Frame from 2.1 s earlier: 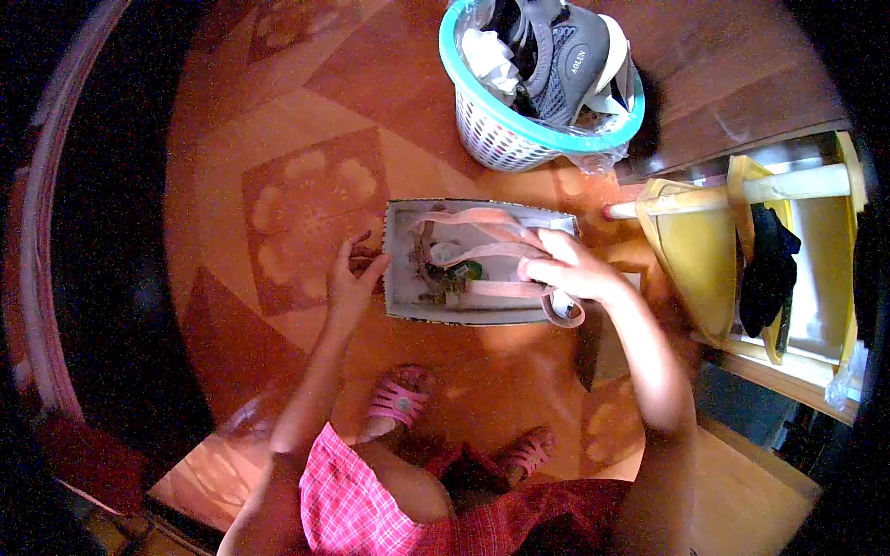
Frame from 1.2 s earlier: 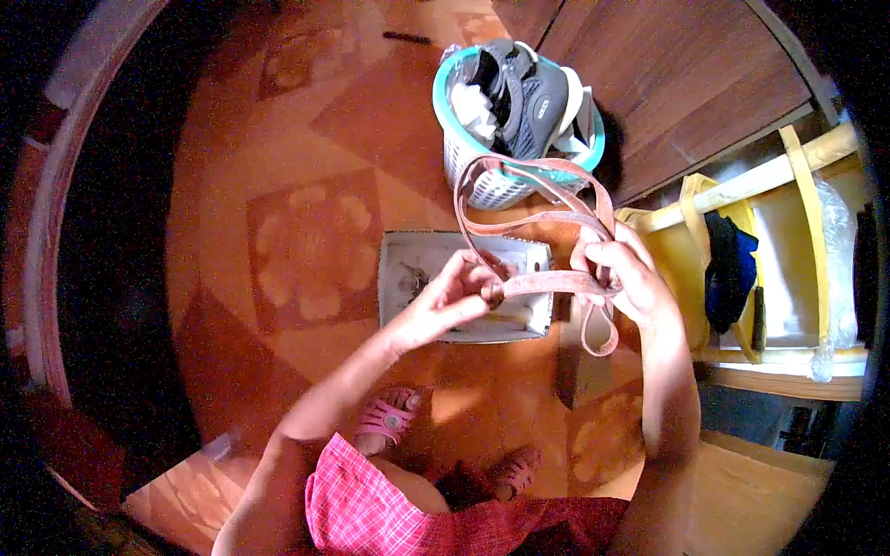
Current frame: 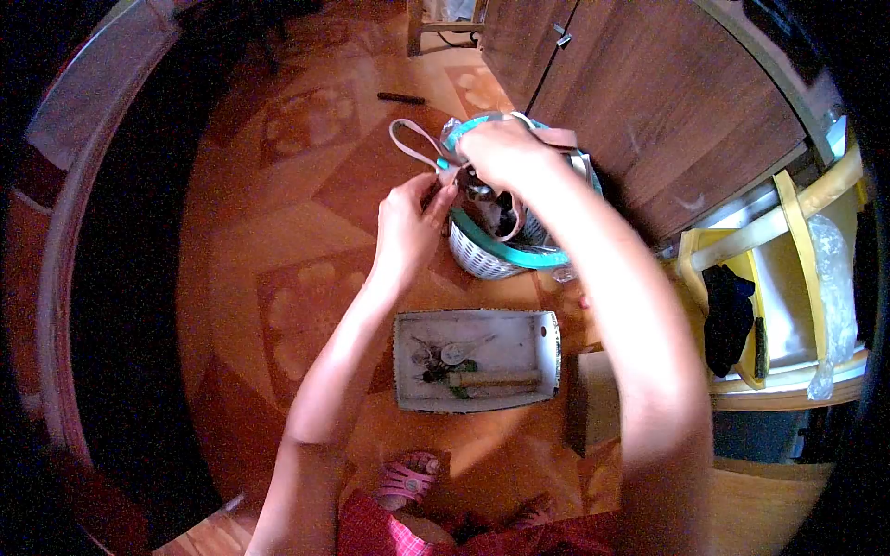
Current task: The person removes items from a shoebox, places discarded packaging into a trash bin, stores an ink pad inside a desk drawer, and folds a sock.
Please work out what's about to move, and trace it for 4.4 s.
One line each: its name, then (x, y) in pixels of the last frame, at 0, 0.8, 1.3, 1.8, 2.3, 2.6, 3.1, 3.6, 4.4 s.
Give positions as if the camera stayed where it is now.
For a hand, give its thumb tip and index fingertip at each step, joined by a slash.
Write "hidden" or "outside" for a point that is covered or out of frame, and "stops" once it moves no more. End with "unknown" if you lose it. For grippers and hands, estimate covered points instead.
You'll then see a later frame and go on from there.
pinkish-brown leather strap: (452, 170) (463, 132) (466, 136) (467, 137) (500, 165) (505, 170) (514, 166) (524, 169) (515, 191)
left hand: (454, 189)/(444, 186) (431, 209)/(436, 192) (464, 230)/(478, 203) (459, 242)/(490, 203) (462, 246)/(495, 202) (463, 247)/(495, 200) (467, 246)/(500, 204) (503, 216)/(519, 180) (426, 229)/(425, 217)
right hand: (490, 169)/(481, 159) (485, 192)/(483, 187) (516, 172)/(506, 164) (493, 190)/(494, 176) (557, 202)/(564, 199) (587, 199)/(575, 201) (590, 209)/(583, 210) (598, 222)/(588, 218) (596, 249)/(601, 238)

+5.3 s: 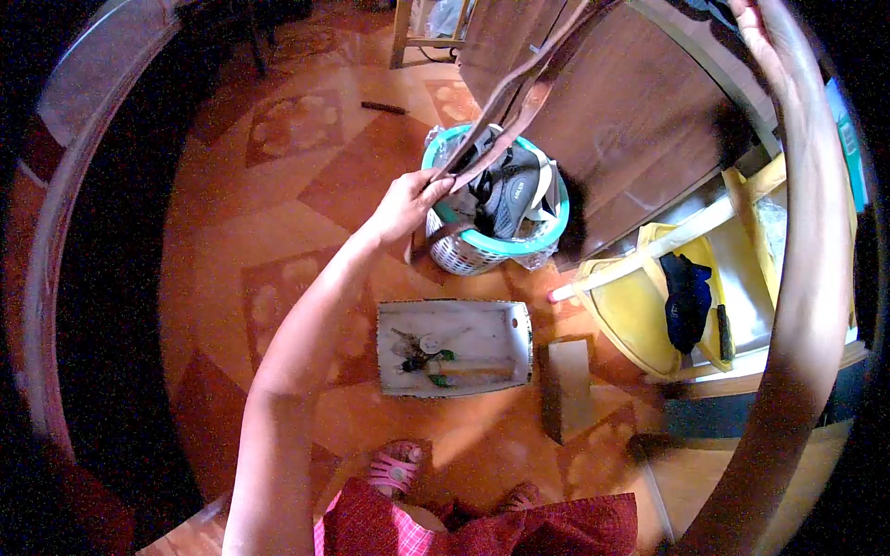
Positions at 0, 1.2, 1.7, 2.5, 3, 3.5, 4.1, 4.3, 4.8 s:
pinkish-brown leather strap: (512, 108) (491, 160) (626, 34) (690, 44) (671, 59) (657, 91) (352, 135) (317, 218) (327, 243)
left hand: (450, 183)/(453, 181) (475, 214)/(486, 176) (485, 199)/(478, 153) (485, 201)/(502, 194) (396, 255)/(399, 191) (359, 266)/(379, 230) (272, 280)/(284, 280) (279, 301)/(288, 306) (278, 331)/(264, 317)

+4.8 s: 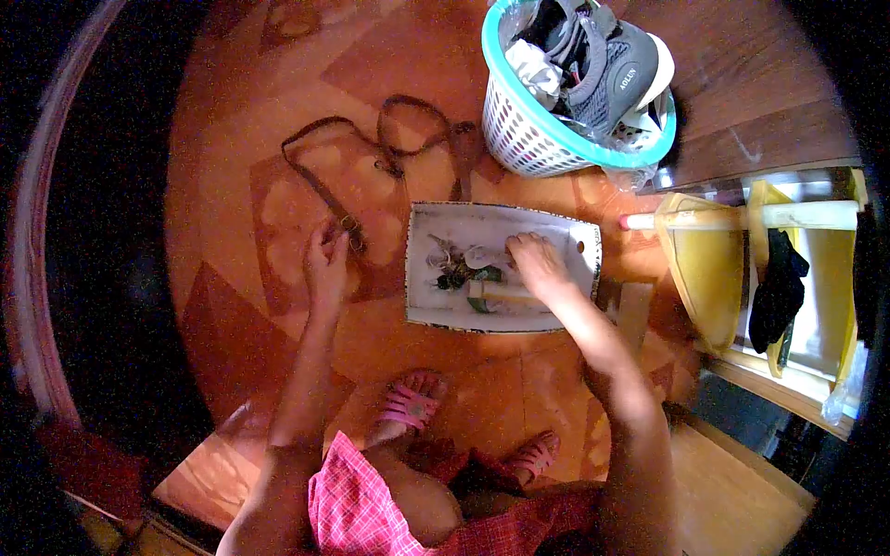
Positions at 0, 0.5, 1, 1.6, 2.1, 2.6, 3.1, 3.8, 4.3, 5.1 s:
white soup spoon: (483, 256) (500, 321) (499, 340) (496, 349) stops
bunch of keys: (451, 268) (451, 268) (476, 270) (410, 199) (388, 210) (380, 202) (431, 214) (396, 214) (381, 207) (428, 252)
left hand: (344, 234)/(331, 220) (460, 248)/(467, 242) (455, 251)/(457, 248) (397, 202)/(417, 194) (374, 207)/(396, 195) (382, 203)/(408, 188) (436, 193)/(479, 183) (393, 201)/(440, 178) (356, 198)/(411, 179) (406, 216)/(450, 207)
right hand: (520, 259)/(515, 249) (520, 335)/(527, 329) (514, 362)/(518, 355) (473, 272)/(469, 259) (475, 233)/(486, 231) (467, 228)/(464, 235) (501, 202)/(481, 212) (503, 172)/(483, 177) (482, 254)/(489, 244) (503, 227)/(502, 216)

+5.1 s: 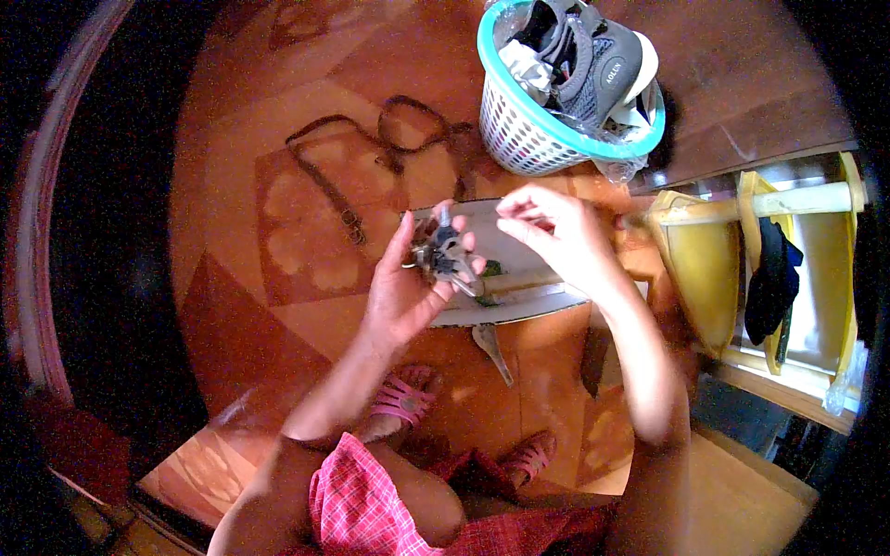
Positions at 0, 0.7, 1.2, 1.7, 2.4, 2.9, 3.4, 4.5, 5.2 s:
bunch of keys: (444, 253) (401, 279) (427, 289) (419, 281) (480, 379) (553, 396) (624, 427) (596, 437) (593, 440)
cream plastic tube: (521, 282) (530, 252) (547, 257) (538, 260) (568, 359) (655, 381) (720, 405) (685, 396) (674, 375)
left hand: (403, 217)/(450, 207) (397, 237)/(402, 249) (449, 267)/(448, 277) (477, 285)/(456, 276) (493, 338)/(487, 328) (579, 360)/(573, 353) (662, 400)/(659, 379) (638, 401)/(629, 396) (635, 410)/(625, 403)
right hand: (507, 226)/(506, 215) (549, 291)/(540, 272) (566, 302)/(542, 273) (541, 316)/(541, 270) (609, 424)/(628, 376) (692, 435)/(713, 408) (749, 445)/(759, 419) (713, 421)/(718, 401) (711, 382)/(703, 358)

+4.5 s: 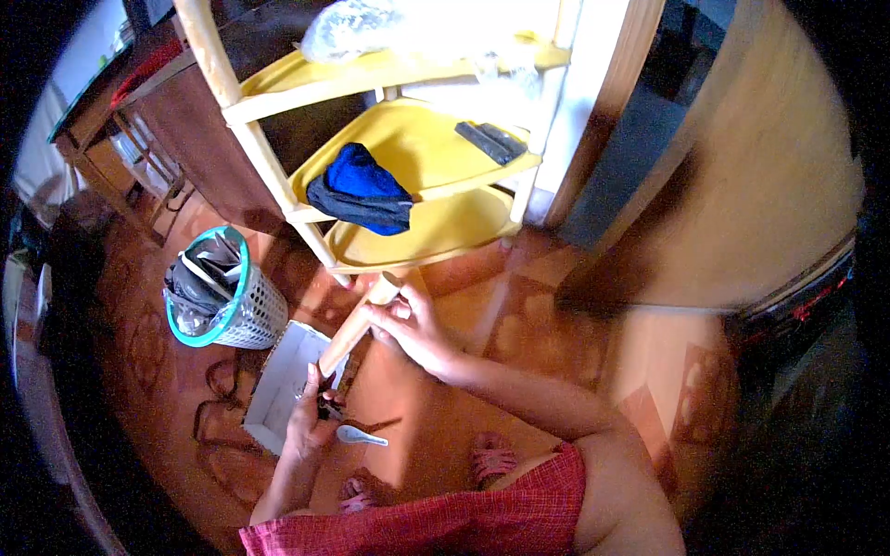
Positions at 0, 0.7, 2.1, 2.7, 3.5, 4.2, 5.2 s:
bunch of keys: (327, 406) (345, 410) (329, 407) (315, 401) (237, 385) (224, 427) (236, 435)
cream plastic tube: (357, 324) (346, 320) (324, 305) (336, 303) (300, 300) (182, 292) (199, 322)
left hand: (307, 365)/(323, 367) (327, 370)/(344, 371) (306, 366)/(324, 360) (296, 367)/(307, 357) (251, 370)/(239, 353) (216, 405)/(220, 397) (239, 419)/(242, 424)
right hand: (366, 311)/(369, 295) (362, 294)/(375, 284) (430, 192)/(419, 189) (386, 268)/(375, 267) (321, 264)/(315, 228) (165, 303)/(161, 275) (311, 416)/(299, 394)

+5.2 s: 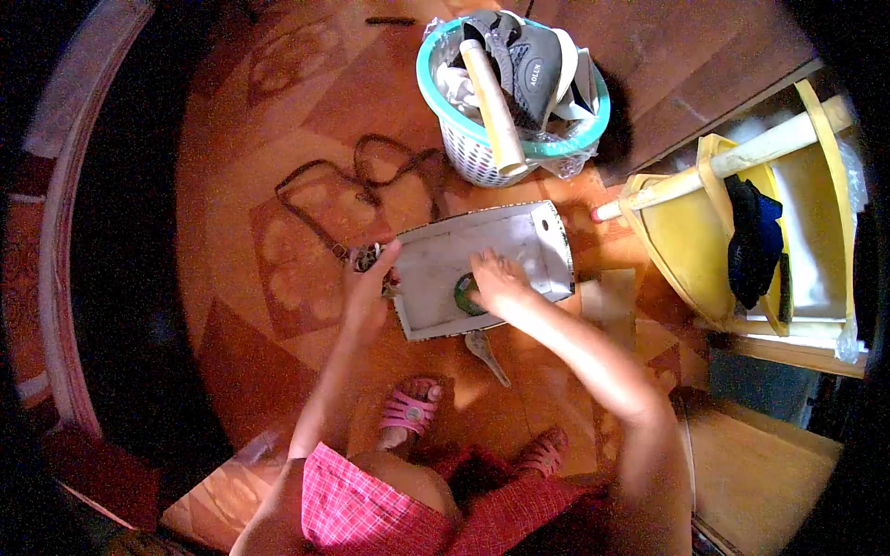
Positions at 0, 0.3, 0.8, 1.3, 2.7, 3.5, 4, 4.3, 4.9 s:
bunch of keys: (370, 261) (375, 257) (416, 272) (464, 311) (465, 340) (415, 275) (494, 297) (542, 296) hidden
round green and white container: (470, 293) (467, 287) (481, 252) (509, 301) (452, 255) (455, 256) (537, 289) (622, 278) (831, 347)
blue and black sock: (752, 240) (752, 240) (752, 240) (752, 240) (501, 267) (516, 289) (547, 297) (616, 345) (754, 351)
left hand: (397, 248)/(388, 250) (401, 246)/(395, 248) (474, 296)/(453, 224) (523, 339)/(495, 269) (432, 253)/(472, 266) (456, 270)/(446, 237) (549, 313)/(514, 261) (595, 308)/(577, 269) unknown
right hand: (474, 297)/(479, 263) (466, 309)/(474, 262) (511, 231)/(467, 235) (572, 302)/(563, 263) (520, 312)/(515, 271) (514, 267)/(520, 251) (533, 334)/(560, 275) (621, 312)/(642, 285) (828, 376)/(820, 327)

